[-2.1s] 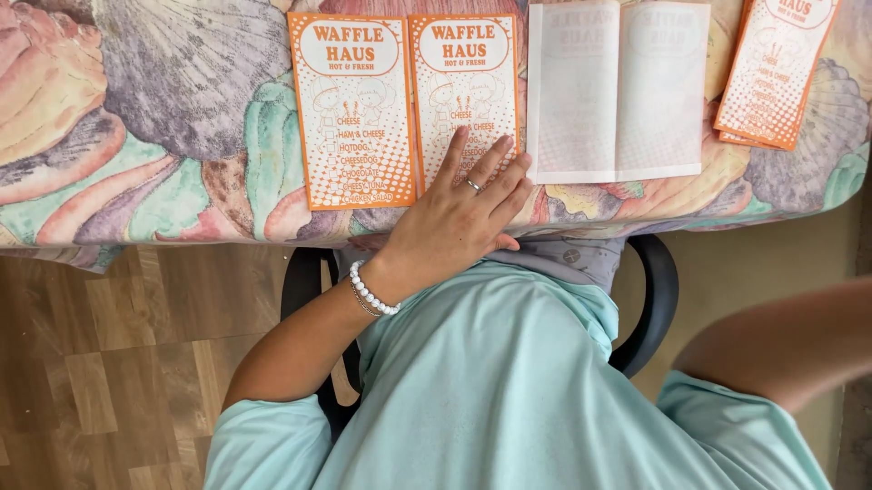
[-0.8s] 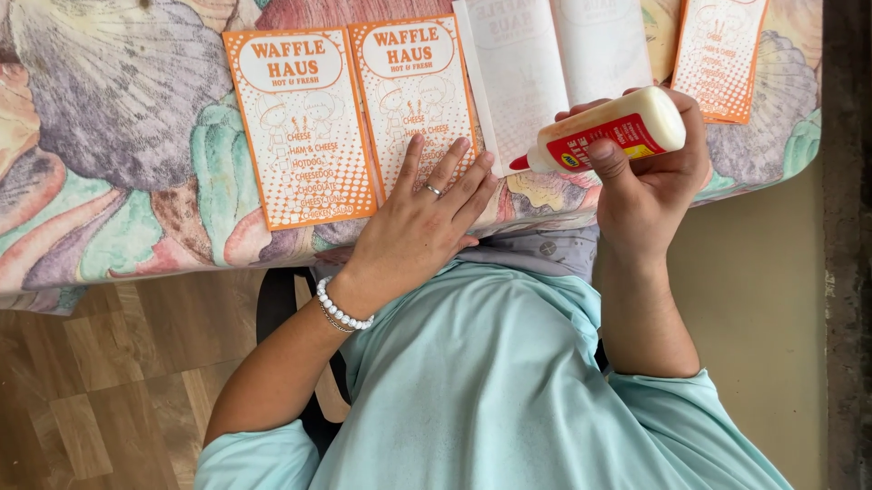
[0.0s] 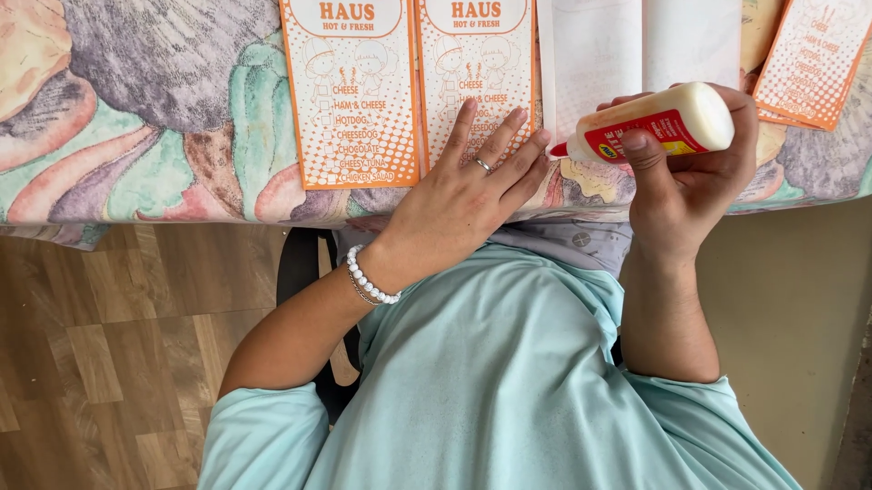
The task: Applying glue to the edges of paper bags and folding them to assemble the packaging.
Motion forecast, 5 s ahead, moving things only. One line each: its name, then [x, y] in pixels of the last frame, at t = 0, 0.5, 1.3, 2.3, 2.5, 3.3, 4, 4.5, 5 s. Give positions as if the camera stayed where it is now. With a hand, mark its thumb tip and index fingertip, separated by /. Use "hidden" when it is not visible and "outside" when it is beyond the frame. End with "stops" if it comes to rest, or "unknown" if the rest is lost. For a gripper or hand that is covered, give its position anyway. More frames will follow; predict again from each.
white glue bottle with red tip: [651, 127] [670, 128] [773, 122] [834, 118] [802, 110] [618, 64] outside outside outside
left hand: [514, 193]/[546, 157] [513, 190]/[546, 159] [508, 192]/[546, 161] [500, 190]/[541, 163] [503, 181]/[538, 163] [515, 188]/[533, 158] [510, 184]/[527, 158] [514, 186]/[532, 154] [510, 188]/[526, 159]
right hand: [630, 126]/[687, 104] [659, 128]/[719, 102] [767, 107]/[831, 92] outside unknown

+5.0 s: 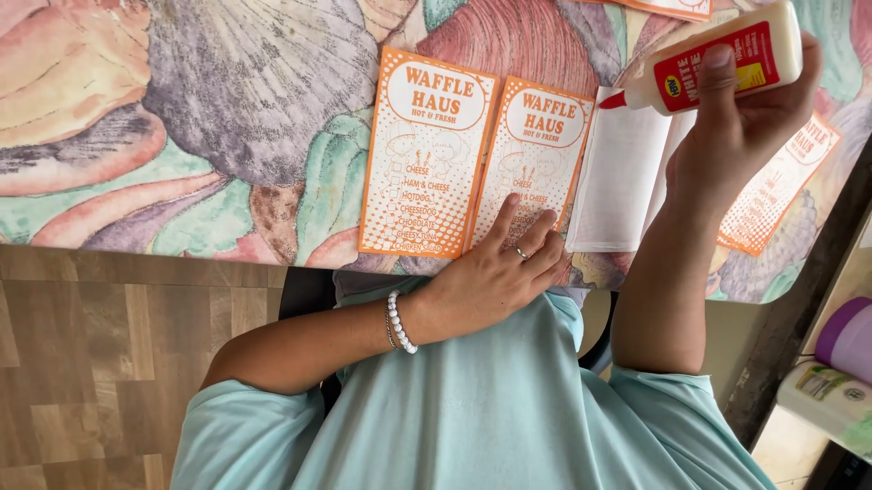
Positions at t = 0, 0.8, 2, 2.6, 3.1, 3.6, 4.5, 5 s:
white glue bottle with red tip: [711, 65] outside [871, 385] stops
orange and white Waffle Haus paper bag: [638, 171] [638, 171] [781, 417] [618, 311] [711, 369] [690, 326] [690, 341] [690, 344]
left hand: [542, 276]/[557, 252] [631, 201]/[641, 198] [805, 399]/[789, 399] [688, 447]/[733, 418] [773, 396]/[763, 350] [691, 327]/[684, 302] [725, 342]/[722, 337] [751, 360]/[743, 352]
right hand: [720, 47]/[776, 32] [866, 269]/[858, 242] [834, 294]/[840, 287] [701, 329]/[792, 278] [732, 362]/[857, 352] [733, 329]/[847, 315] [759, 326]/outside [744, 326]/outside

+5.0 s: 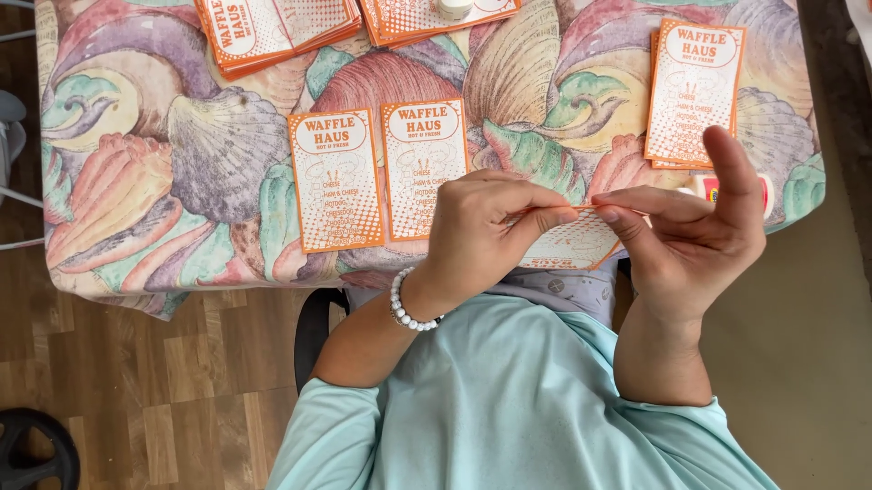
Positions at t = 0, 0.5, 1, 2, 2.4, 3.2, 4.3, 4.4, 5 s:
orange and white Waffle Haus paper bag: [572, 240] [550, 229] [558, 180] [581, 194] [583, 207] [536, 189] [546, 191] stops
left hand: [573, 210]/[564, 206] [512, 203]/[506, 204] [455, 192]/[453, 181] [499, 170]/[496, 157] [499, 175]/[498, 172] [495, 177]/[496, 175] [454, 175]/[454, 176] [454, 175]/[453, 175] [451, 172]/[449, 170]
right hand: [609, 200]/[715, 139] [693, 167]/[799, 113] [625, 190]/[691, 134] [688, 166]/[737, 140] [691, 165]/[737, 138] [541, 200]/[560, 168] [680, 154]/[716, 94] [635, 156]/[693, 93] [640, 153]/[693, 118]

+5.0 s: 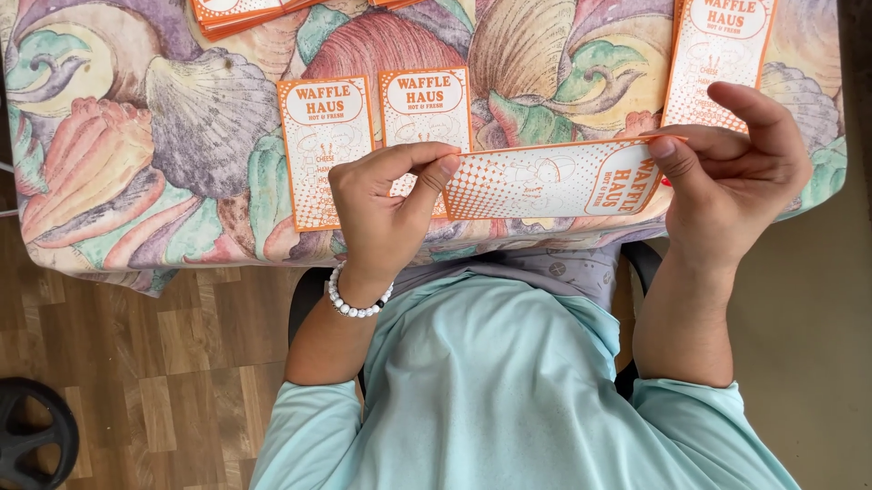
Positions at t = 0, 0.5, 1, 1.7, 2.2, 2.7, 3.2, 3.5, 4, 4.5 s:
orange and white Waffle Haus paper bag: [556, 180] [543, 180] [529, 207] [541, 166] [507, 121] [571, 106] [722, 66] [717, 74] [715, 76] [711, 88]
orange and white Waffle Haus paper bag: [426, 122] [426, 122] [426, 122] [426, 122] [426, 122] [426, 122] [436, 137] [440, 131] [511, 104] [511, 104]
left hand: [452, 154]/[450, 151] [456, 152]/[459, 156] [477, 180]/[476, 178] [428, 153]/[429, 157] [381, 118]/[381, 105] [513, 180]/[526, 166] [470, 211]/[460, 195] [492, 191]/[485, 188] [663, 178]/[679, 135] [651, 188]/[673, 138]
right hand: [654, 135]/[716, 99] [681, 116]/[669, 106] [554, 169]/[566, 179] [614, 150]/[660, 69] [749, 91]/[769, 36] [585, 121]/[607, 96] [772, 60]/[806, 20] [837, 78]/[861, 51] [722, 112]/[708, 108] [735, 136]/[719, 136]

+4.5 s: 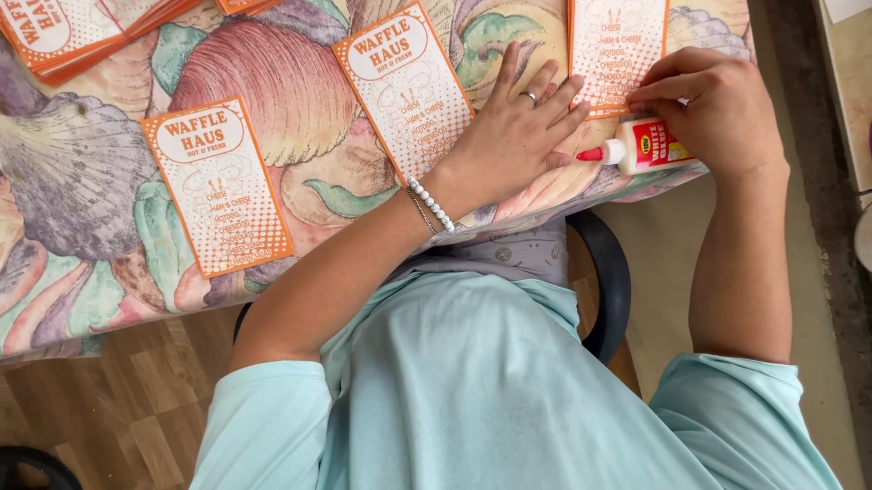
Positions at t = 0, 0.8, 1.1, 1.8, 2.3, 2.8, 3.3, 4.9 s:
white glue bottle with red tip: [649, 146] [649, 146] [649, 146] [610, 112] [448, 108] [558, 97] [358, 193] [438, 173]
orange and white Waffle Haus paper bag: [406, 95] [406, 95] [401, 85] [437, 90] [411, 126] stops
left hand: [573, 162]/[587, 105] [571, 104]/[570, 117] [496, 154]/[472, 131] [421, 155]/[397, 145] [398, 234]/[356, 178] [382, 270]/[354, 206] [380, 286]/[361, 224] [381, 306]/[365, 225]
right hand: [651, 92]/[634, 95] [683, 87]/[664, 84] [660, 180]/[667, 117] [610, 154]/[613, 120] [470, 131]/[483, 109] [623, 94]/[660, 50] [417, 186]/[456, 147] [487, 160]/[519, 135]

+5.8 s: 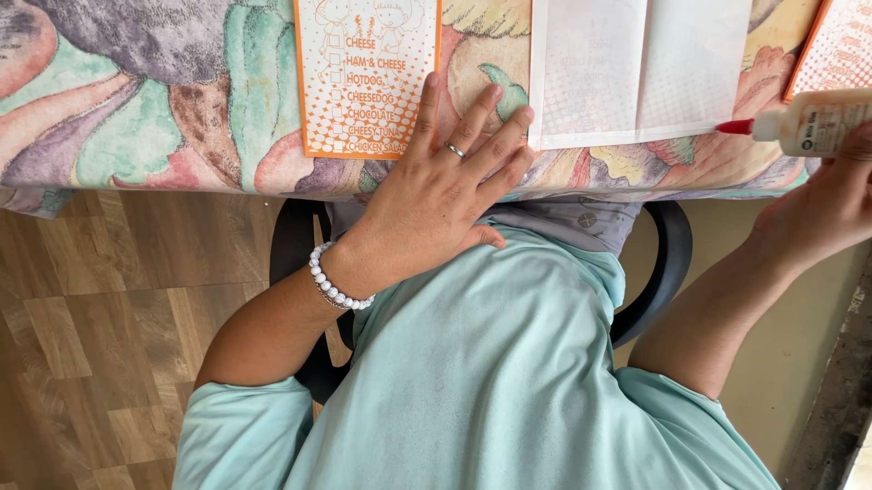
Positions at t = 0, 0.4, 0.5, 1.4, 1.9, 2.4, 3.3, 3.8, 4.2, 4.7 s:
white glue bottle with red tip: [822, 124] [801, 117] [751, 102] [653, 25] outside outside outside [787, 170] [778, 153] hidden
orange and white Waffle Haus paper bag: [640, 54] [640, 54] [640, 54] [640, 54] [640, 54] [640, 54] [640, 54] [613, 44] outside [801, 235]
left hand: [500, 249]/[532, 147] [492, 243]/[525, 148] [492, 243]/[527, 150] [489, 246]/[520, 149] [487, 240]/[518, 148] [489, 236]/[523, 147] [612, 75]/[569, 81] outside outside [756, 246]/[731, 225]
right hand: outside/[865, 135] [854, 119]/[868, 115] [784, 111]/[806, 98] [666, 19]/[688, 41] outside outside outside [791, 179]/[831, 134] [783, 156]/[812, 103] outside

